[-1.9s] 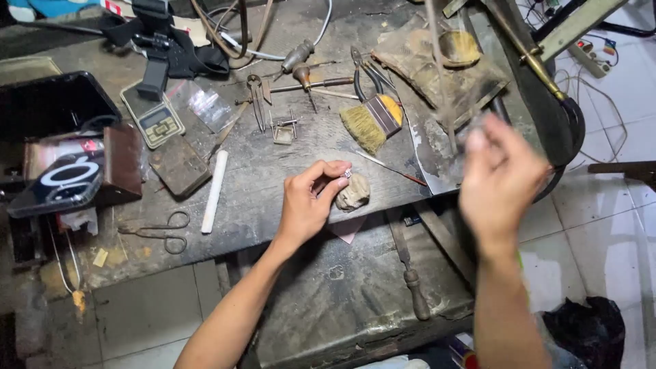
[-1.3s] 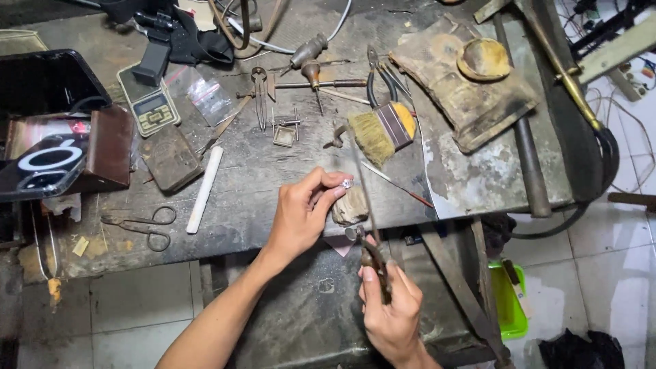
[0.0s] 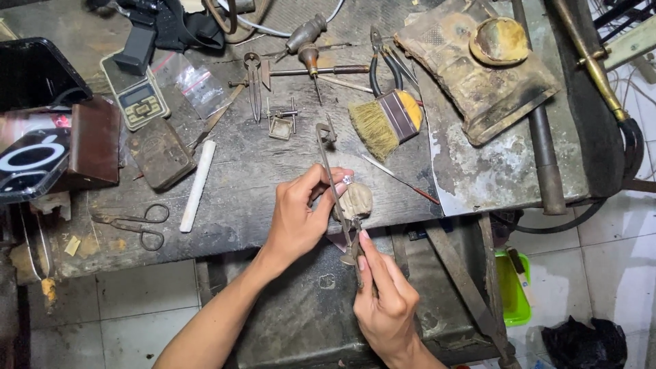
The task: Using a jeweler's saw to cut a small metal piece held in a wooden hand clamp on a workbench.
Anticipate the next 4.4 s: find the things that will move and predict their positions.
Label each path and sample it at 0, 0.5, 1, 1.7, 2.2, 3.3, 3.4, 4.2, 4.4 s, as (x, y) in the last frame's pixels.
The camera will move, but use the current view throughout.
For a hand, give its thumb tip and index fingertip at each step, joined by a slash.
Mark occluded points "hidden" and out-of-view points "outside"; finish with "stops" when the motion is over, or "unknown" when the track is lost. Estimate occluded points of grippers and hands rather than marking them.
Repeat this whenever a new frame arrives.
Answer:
jeweler's saw: (342, 212) (340, 213) (340, 214) (339, 214) (361, 230) (355, 223) (352, 211) (359, 218) (359, 210)
left hand: (338, 185)/(327, 196) (342, 184)/(347, 175) (340, 184)/(348, 172) (335, 183)/(346, 173) (340, 183)/(340, 185) stops
right hand: (363, 261)/(361, 237) (363, 262)/(362, 237) (363, 263)/(363, 238) (361, 263)/(363, 239) (375, 282)/(377, 258) (374, 279)/(369, 249) (364, 265)/(366, 236) (363, 274)/(365, 257) (362, 265)/(355, 274)

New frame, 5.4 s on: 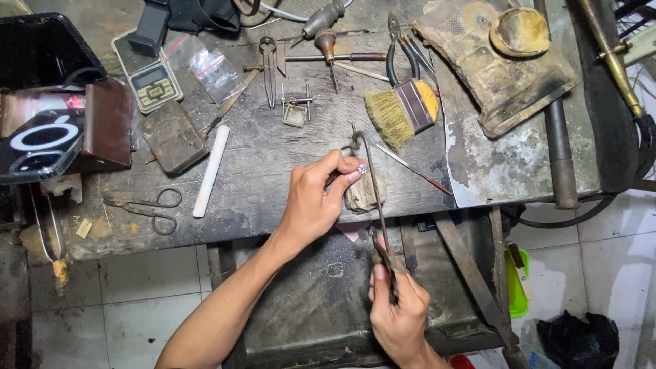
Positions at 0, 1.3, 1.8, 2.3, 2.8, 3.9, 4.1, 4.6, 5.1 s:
jeweler's saw: (377, 215) (378, 217) (373, 216) (372, 208) (369, 200) (376, 213) (385, 211) (369, 200) (361, 199)
left hand: (356, 172)/(350, 179) (355, 172)/(352, 177) (356, 172)/(353, 176) (356, 173)/(353, 177) (356, 173)/(352, 178) (357, 173)/(354, 176) (356, 174)/(359, 167) (359, 175)/(354, 178) (352, 177)/(346, 183)
right hand: (377, 271)/(377, 248) (379, 273)/(373, 284) (382, 271)/(385, 247) (379, 263)/(384, 237) (375, 255)/(381, 226) (378, 270)/(384, 244) (378, 272)/(382, 256) (382, 256)/(385, 231) (377, 255)/(379, 231)

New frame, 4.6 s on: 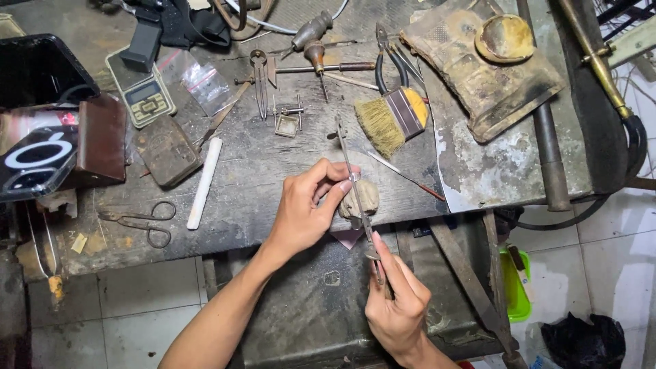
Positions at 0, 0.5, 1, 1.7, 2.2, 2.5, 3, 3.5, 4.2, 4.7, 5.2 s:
jeweler's saw: (361, 207) (352, 206) (365, 217) (362, 210) (365, 217) (367, 213) (434, 207) (420, 209) (418, 211) stops
left hand: (350, 183)/(345, 186) (343, 185)/(337, 192) (345, 184)/(345, 184) (346, 184)/(345, 186) (346, 183)/(344, 185) (345, 183)/(346, 182) (345, 180)/(346, 166) (336, 182)/(331, 151) (345, 184)/(341, 164) (337, 177)/(346, 168) (336, 177)/(342, 159)
right hand: (375, 263)/(377, 238) (370, 262)/(371, 238) (371, 273)/(374, 251) (373, 266)/(375, 243) (371, 273)/(374, 251) (375, 272)/(377, 252) (420, 264)/(424, 249) (405, 266)/(411, 250) (405, 266)/(411, 250) (406, 265)/(410, 250) (402, 265)/(398, 267)

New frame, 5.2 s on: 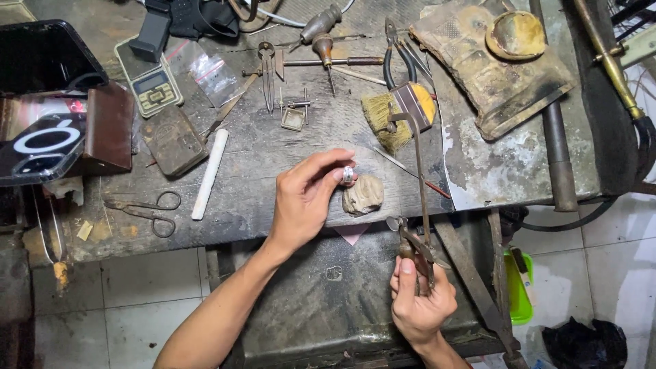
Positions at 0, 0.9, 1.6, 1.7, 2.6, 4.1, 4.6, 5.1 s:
jeweler's saw: (418, 207) (371, 209) (367, 205) (365, 205) (362, 222) (373, 219) (372, 222) (369, 209)
left hand: (342, 172)/(348, 154) (353, 177)/(352, 177) (354, 178)/(350, 180) (352, 177)/(344, 185) (345, 178)/(345, 185) (351, 177)/(347, 181) stops
right hand: (405, 262)/(401, 264) (381, 260)/(389, 240) (376, 257)/(380, 237) (376, 257)/(380, 238) (380, 273)/(383, 253) (380, 273)/(385, 254) (379, 275)/(385, 253) (376, 263)/(382, 239)

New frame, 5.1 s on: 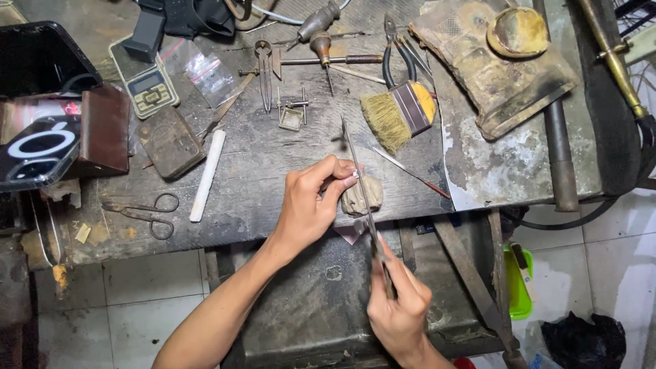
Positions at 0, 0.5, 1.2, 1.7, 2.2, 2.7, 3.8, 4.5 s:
jeweler's saw: (368, 209) (365, 199) (375, 219) (393, 218) (380, 195) (377, 193) (376, 212) (372, 197)
right hand: (375, 264)/(381, 240) (372, 254)/(380, 229) (376, 277)/(374, 270) (387, 275)/(381, 276) (378, 253)/(375, 234) (376, 250)/(368, 242) (376, 272)/(372, 271) (373, 257)/(366, 249)

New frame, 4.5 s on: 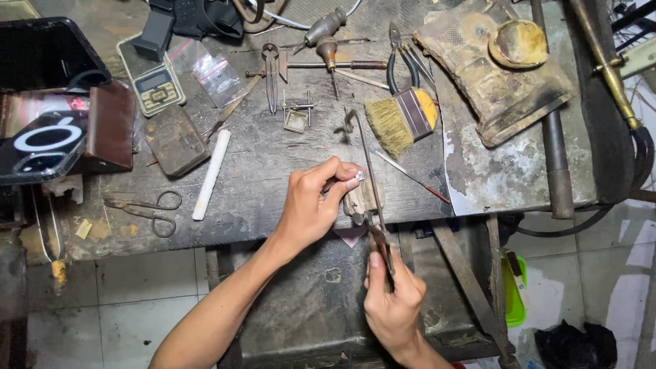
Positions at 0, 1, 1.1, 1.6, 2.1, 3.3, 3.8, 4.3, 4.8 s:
jeweler's saw: (374, 200) (406, 179) (406, 179) (406, 179) (419, 191) (364, 191) (376, 219) (378, 216) (372, 201)
left hand: (355, 180)/(349, 184) (356, 183)/(359, 174) (356, 183)/(359, 175) (355, 181)/(361, 173) (354, 181)/(355, 178) (350, 180)/(352, 183) stops
right hand: (374, 258)/(367, 251) outside outside (386, 259)/(380, 243) (418, 243)/(432, 210) (367, 253)/(370, 238) (374, 275)/(378, 257) (374, 273)/(380, 255) (370, 257)/(373, 242)

